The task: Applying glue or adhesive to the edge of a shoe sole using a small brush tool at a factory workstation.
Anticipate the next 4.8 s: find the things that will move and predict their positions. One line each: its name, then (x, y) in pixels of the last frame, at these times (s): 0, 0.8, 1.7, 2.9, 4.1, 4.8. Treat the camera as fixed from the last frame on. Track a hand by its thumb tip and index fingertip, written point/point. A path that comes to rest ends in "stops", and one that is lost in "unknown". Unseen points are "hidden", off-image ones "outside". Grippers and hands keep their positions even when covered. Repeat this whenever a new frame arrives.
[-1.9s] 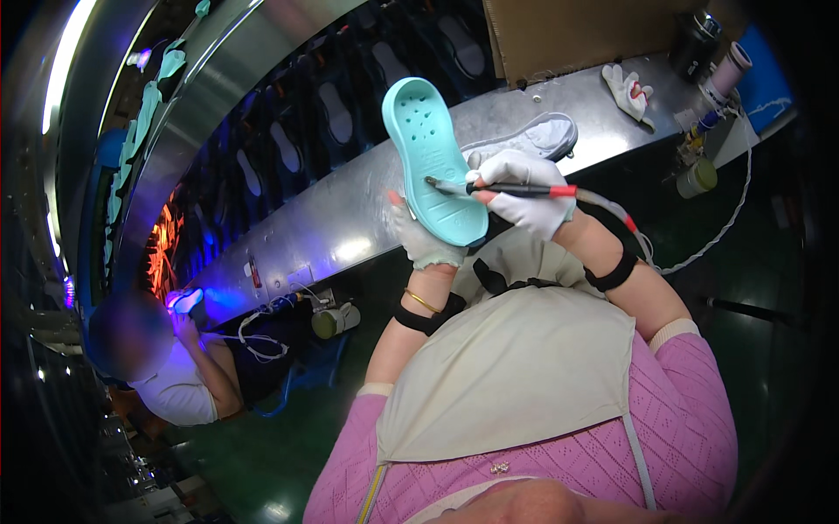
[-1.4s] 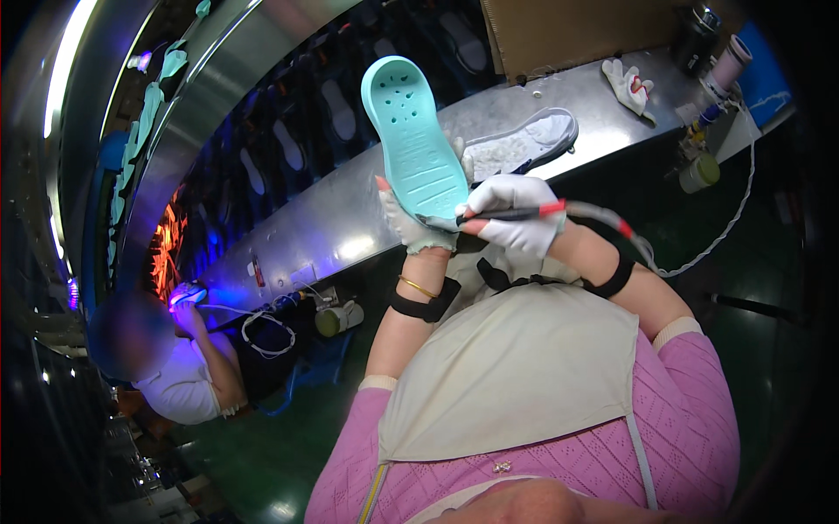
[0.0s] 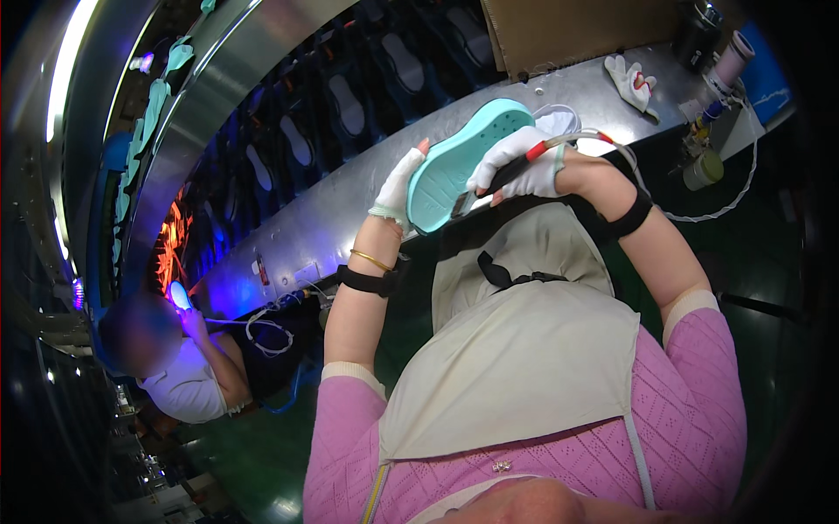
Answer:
glue brush with hose: (505, 173) (479, 196) (511, 118) (548, 153) (540, 135) (513, 137)
turquoise shoe sole: (461, 160) (427, 141) (430, 162) outside outside hidden
turquoise shoe sole: (177, 56) (177, 56) (177, 56) (177, 56) (173, 70) (455, 218)
left hand: (418, 139)/(447, 149) (386, 166)/(426, 142) (385, 178)/(437, 153) (213, 5)/outside (97, 150)/(89, 124) (382, 174)/(445, 145)
right hand: (500, 201)/(486, 189) (450, 203)/(452, 187) (486, 121)/(485, 113) (527, 158)/(529, 153) (521, 142)/(523, 128) (479, 146)/(481, 131)

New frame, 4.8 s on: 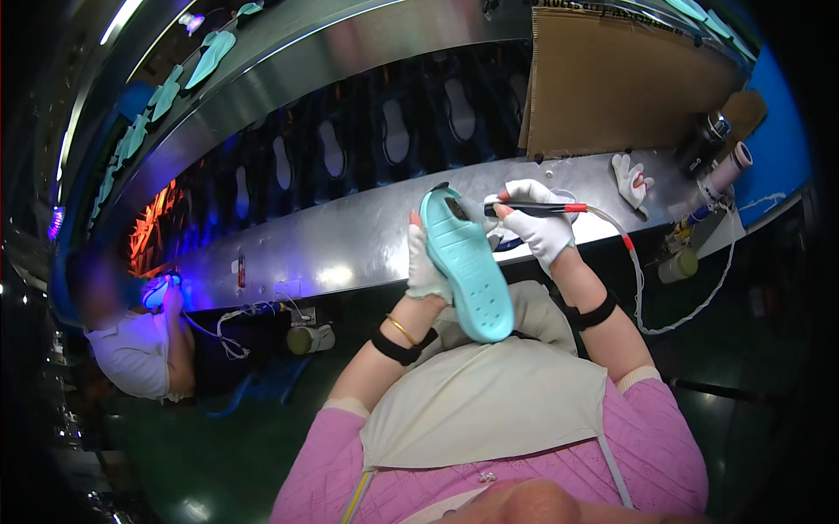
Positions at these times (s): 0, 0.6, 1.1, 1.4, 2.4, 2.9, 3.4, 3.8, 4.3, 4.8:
glue brush with hose: (527, 208) (491, 265) (516, 280) (513, 277) (506, 285) (505, 266) (524, 227) (504, 236) (505, 258) (515, 245)
turquoise shoe sole: (465, 265) (455, 266) (464, 276) (438, 246) (461, 233) (454, 237) (417, 233) (467, 258) (447, 242) (454, 214)
left hand: (407, 211)/(467, 200) (399, 215)/(453, 202) (420, 261)/(481, 251) (395, 251)/(465, 229) (427, 212)/(475, 221) (442, 204)/(470, 216) (382, 211)/(438, 209) (426, 235)/(469, 224) (401, 225)/(444, 205) (393, 227)/(456, 199)
right hand: (498, 209)/(501, 197) (471, 266)/(472, 255) (498, 284)/(498, 276) (488, 286)/(490, 275) (491, 311)/(489, 300) (491, 280)/(493, 276) (500, 230)/(505, 218) (480, 234)/(479, 225) (482, 265)/(482, 256) (493, 247)/(492, 239)

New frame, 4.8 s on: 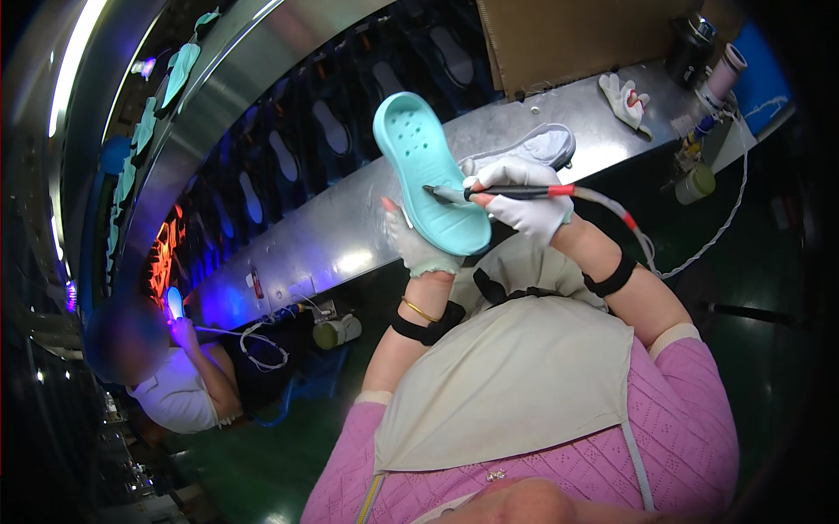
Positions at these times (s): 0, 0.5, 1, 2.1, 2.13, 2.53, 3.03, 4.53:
glue brush with hose: (505, 193) (495, 239) (500, 222) (512, 189) (509, 187) (502, 181) (501, 138) (529, 164)
turquoise shoe sole: (427, 174) (418, 160) (427, 155) (457, 182) (456, 178) (437, 171) (444, 182) outside
left hand: (374, 203)/(432, 158) (376, 190)/(423, 151) (380, 175)/(428, 149) (422, 167)/(445, 170) (416, 167)/(446, 167) (393, 185)/(436, 165) (398, 192)/(451, 169) (217, 7)/outside
right hand: (480, 199)/(478, 191) (470, 248)/(471, 236) (474, 233)/(475, 224) (500, 219)/(488, 205) (492, 217)/(483, 204) (468, 194)/(470, 191) (475, 144)/(479, 140) (512, 168)/(517, 161)

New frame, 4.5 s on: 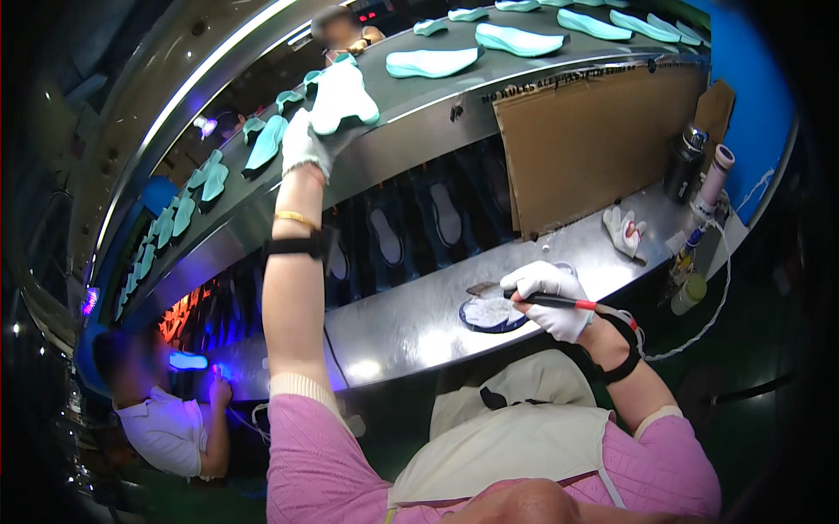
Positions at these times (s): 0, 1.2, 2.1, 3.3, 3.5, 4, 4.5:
glue brush with hose: (535, 297) (538, 294) (496, 341) (515, 337) (512, 344) (506, 352) (517, 330)
turquoise shoe sole: (266, 141) (422, 376) (468, 345) (437, 311) (445, 307) (465, 313) (463, 318)
left hand: (312, 111)/(335, 103) (363, 301)/(387, 312) (417, 307)/(461, 290) (398, 319)/(454, 288) (404, 311)/(462, 287) (442, 294)/(478, 297) (447, 289)/(481, 302)
right hand: (522, 300)/(526, 295) (527, 295)/(526, 282) (480, 341)/(480, 330) (493, 354)/(495, 341) (495, 353)/(495, 340) (495, 365)/(493, 359) (503, 348)/(504, 340)

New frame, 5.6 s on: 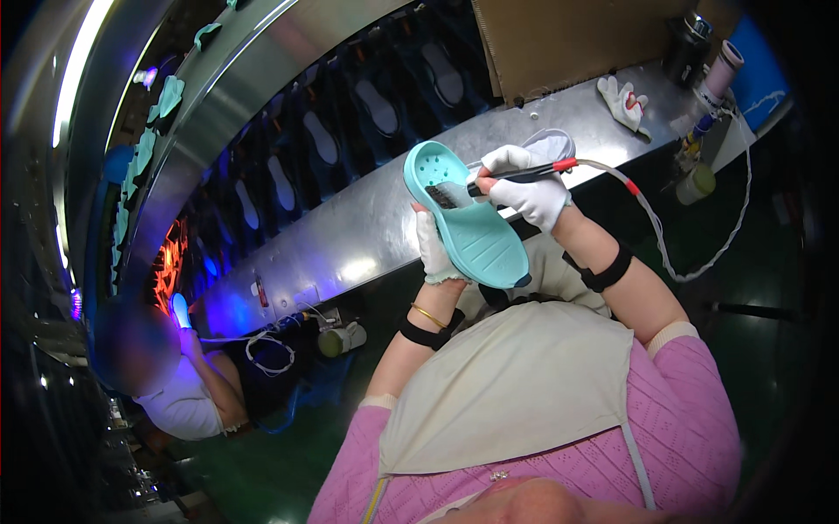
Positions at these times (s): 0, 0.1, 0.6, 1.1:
glue brush with hose: (509, 178) (504, 181) (497, 228) (509, 194)
turquoise shoe sole: (464, 220) (464, 217) (432, 208) (431, 190)
left hand: (414, 204)/(462, 183) (411, 204)/(457, 182) (385, 202)/(423, 167) (378, 202)/(423, 167)
right hand: (479, 184)/(481, 175) (474, 190)/(476, 182) (475, 242)/(472, 232) (481, 198)/(482, 194)

